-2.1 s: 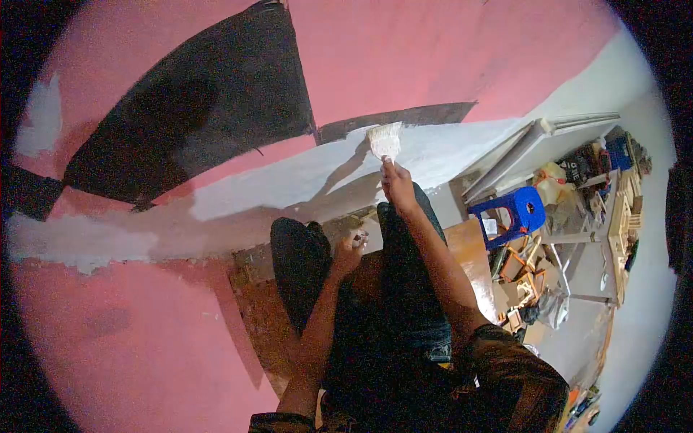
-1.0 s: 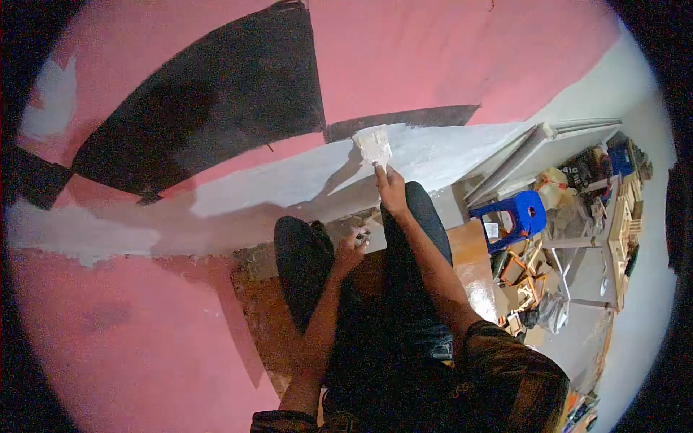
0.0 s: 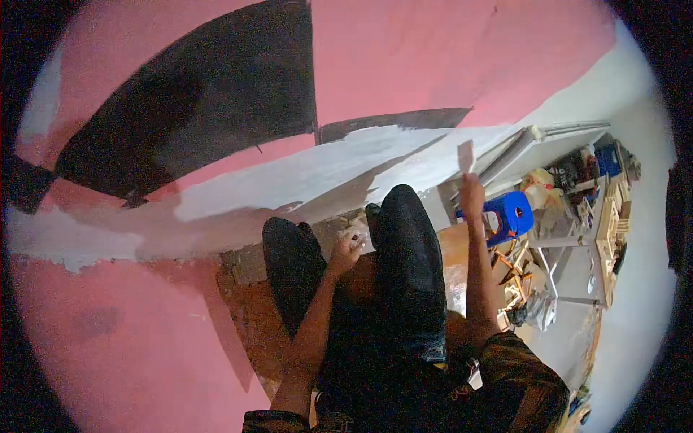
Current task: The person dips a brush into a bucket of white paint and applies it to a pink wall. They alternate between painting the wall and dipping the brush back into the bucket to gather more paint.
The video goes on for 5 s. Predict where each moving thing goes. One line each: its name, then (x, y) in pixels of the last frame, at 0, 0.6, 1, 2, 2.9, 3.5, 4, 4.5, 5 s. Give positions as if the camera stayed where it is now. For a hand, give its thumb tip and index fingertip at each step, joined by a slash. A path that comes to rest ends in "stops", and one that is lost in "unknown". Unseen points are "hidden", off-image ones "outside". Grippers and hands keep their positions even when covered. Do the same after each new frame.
paint-covered flat paintbrush: (467, 163) (356, 163) (347, 162) (380, 158) (426, 142) (453, 145) (256, 203) (447, 142) (278, 187)
right hand: (463, 177)/(465, 180) (366, 190)/(365, 186) (345, 197)/(345, 192) (375, 183)/(375, 183) (419, 169)/(417, 168) (450, 162)/(451, 168) (282, 236)/(286, 228) (444, 158)/(446, 169) (301, 217)/(303, 211)

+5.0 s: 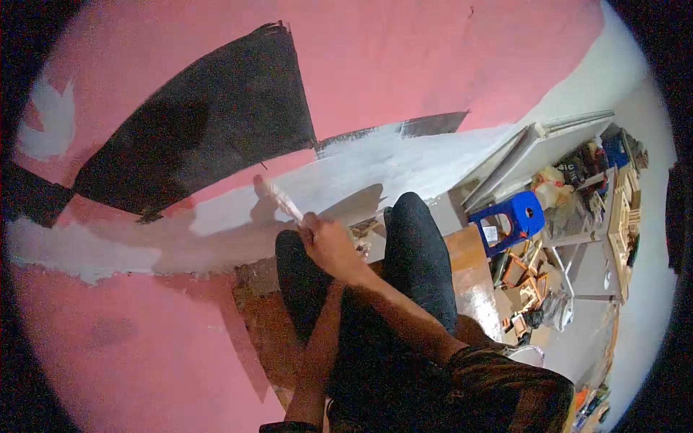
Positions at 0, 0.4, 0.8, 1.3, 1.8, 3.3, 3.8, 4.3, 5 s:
paint-covered flat paintbrush: (284, 201) (343, 215) (451, 211) (568, 332) (525, 382) (503, 383) (500, 380) (515, 386) (585, 354)
white paint bucket with wire handle: (525, 358) (525, 358) (525, 358) (525, 358) (525, 358) (525, 391) (514, 390) (504, 395) (489, 399)
left hand: (365, 253)/(362, 246) (364, 250)/(361, 244) (364, 246)/(358, 240) (367, 256)/(366, 250) (361, 254)/(360, 246) (521, 355)/(529, 349) (516, 355)/(523, 340) (518, 344)/(527, 331) (485, 274)/(485, 265)
right hand: (306, 229)/(308, 224) (364, 234)/(364, 230) (472, 221)/(483, 213) (576, 352)/(584, 340) (530, 383)/(539, 385) (510, 385)/(511, 387) (504, 385)/(505, 391) (511, 387)/(516, 389) (583, 371)/(586, 365)

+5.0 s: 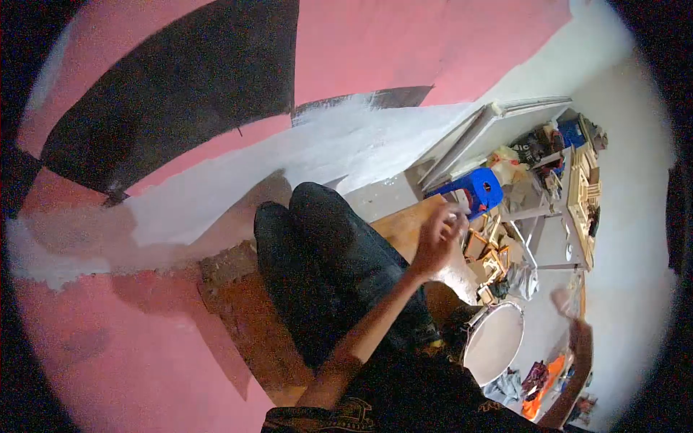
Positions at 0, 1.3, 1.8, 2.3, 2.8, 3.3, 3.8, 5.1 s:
paint-covered flat paintbrush: (564, 306) (313, 134) (307, 137) (331, 136) (352, 126) (361, 120) (327, 128) (272, 152)
left hand: (466, 222)/(463, 214) (293, 187)/(300, 181) (288, 189)/(293, 181) (299, 185)/(305, 180) (293, 186)/(303, 179) (296, 189)/(305, 181) (299, 190)/(308, 183) (303, 194)/(311, 187)
right hand: (566, 322)/(567, 317) (331, 153)/(329, 141) (328, 156)/(326, 147) (347, 151)/(351, 150) (366, 142)/(367, 140) (374, 135)/(374, 134) (344, 140)/(345, 138) (284, 184)/(286, 170)

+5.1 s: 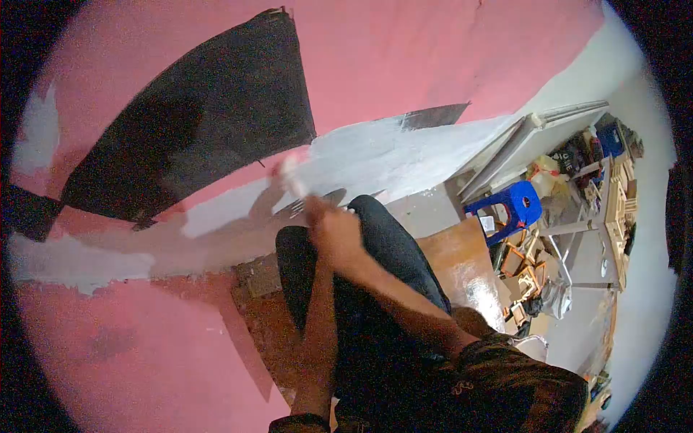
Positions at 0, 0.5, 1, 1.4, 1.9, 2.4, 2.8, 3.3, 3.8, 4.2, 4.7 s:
paint-covered flat paintbrush: (297, 184) (430, 134) (275, 189) (391, 144) (373, 148) (395, 153) (408, 155) (390, 162) (352, 181) (382, 172) (374, 172)
left hand: (333, 219)/(342, 211) (334, 216)/(344, 207) (330, 218)/(341, 207) (327, 218)/(336, 209) (337, 215)/(344, 207) (328, 221)/(335, 211) (335, 217)/(343, 208) (329, 225)/(330, 217) (323, 221)/(328, 215) (323, 227)/(330, 222) (327, 224)/(331, 220)
right hand: (309, 218)/(312, 202) (444, 155)/(443, 156) (300, 221)/(297, 209) (407, 163)/(406, 160) (381, 174)/(380, 175) (409, 168)/(409, 169) (415, 174)/(416, 180) (401, 179)/(401, 174) (356, 206)/(359, 202) (397, 187)/(395, 186) (368, 197)/(370, 191)

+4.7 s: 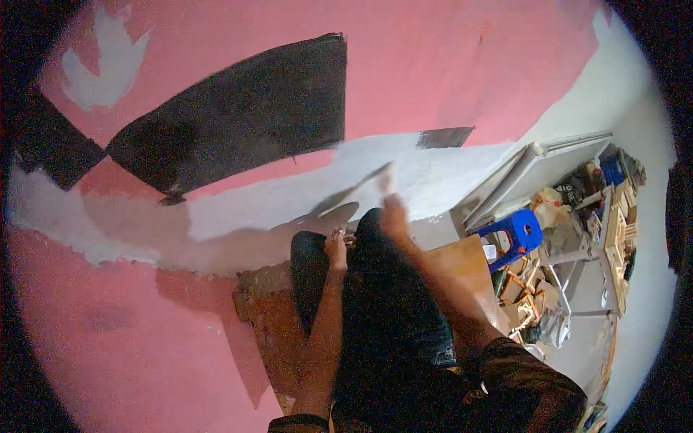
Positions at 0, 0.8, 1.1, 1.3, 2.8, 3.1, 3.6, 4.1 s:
paint-covered flat paintbrush: (388, 185) (485, 164) (264, 211) (252, 234) (448, 236) (459, 255) (551, 325) (534, 393)
white paint bucket with wire handle: (525, 364) (525, 364) (525, 364) (525, 364) (525, 364) (525, 364) (525, 364) (507, 388)
left hand: (341, 229)/(345, 226) (346, 224)/(349, 223) (354, 232)/(352, 228) (333, 230)/(333, 225) (273, 311)/(271, 308) (271, 304)/(269, 301) (488, 319)/(497, 310) (500, 367)/(498, 355)
right hand: (381, 206)/(383, 202) (480, 177)/(479, 183) (296, 242)/(295, 227) (286, 269)/(286, 250) (443, 248)/(439, 253) (452, 273)/(463, 264) (554, 348)/(555, 345) (549, 399)/(545, 400)

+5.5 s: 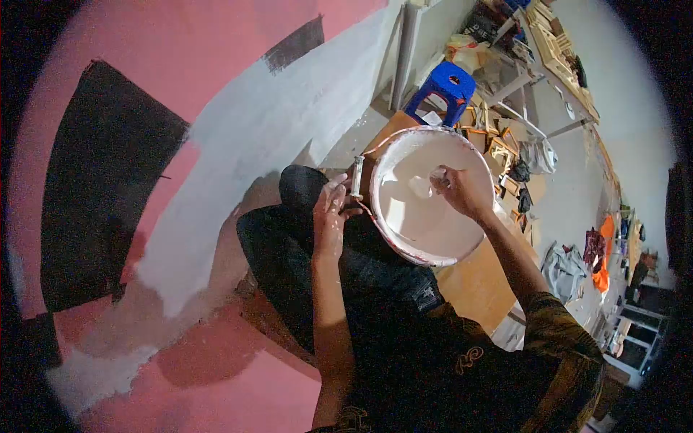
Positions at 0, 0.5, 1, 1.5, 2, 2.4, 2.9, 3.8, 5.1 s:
paint-covered flat paintbrush: (433, 182) (443, 178) (427, 179) (412, 182) (412, 180) (445, 182) (447, 200) (445, 197) (217, 158)
white paint bucket with wire handle: (431, 196) (430, 200) (430, 201) (427, 201) (428, 205) (420, 210) (411, 213) (412, 218) (411, 205)
left hand: (341, 188)/(344, 176) (339, 196)/(342, 182) (353, 198)/(360, 188) (352, 200)/(362, 191) (353, 203)/(362, 193) (346, 203)/(358, 193) (347, 200)/(359, 193) (340, 205)/(352, 194) (80, 105)/(66, 86)
right hand: (436, 179)/(441, 175) (452, 170)/(449, 171) (459, 172)/(448, 175) (447, 179)/(434, 182) (449, 169)/(437, 170) (469, 167)/(459, 171) (445, 178)/(452, 189) (459, 180)/(459, 186) (236, 176)/(232, 158)

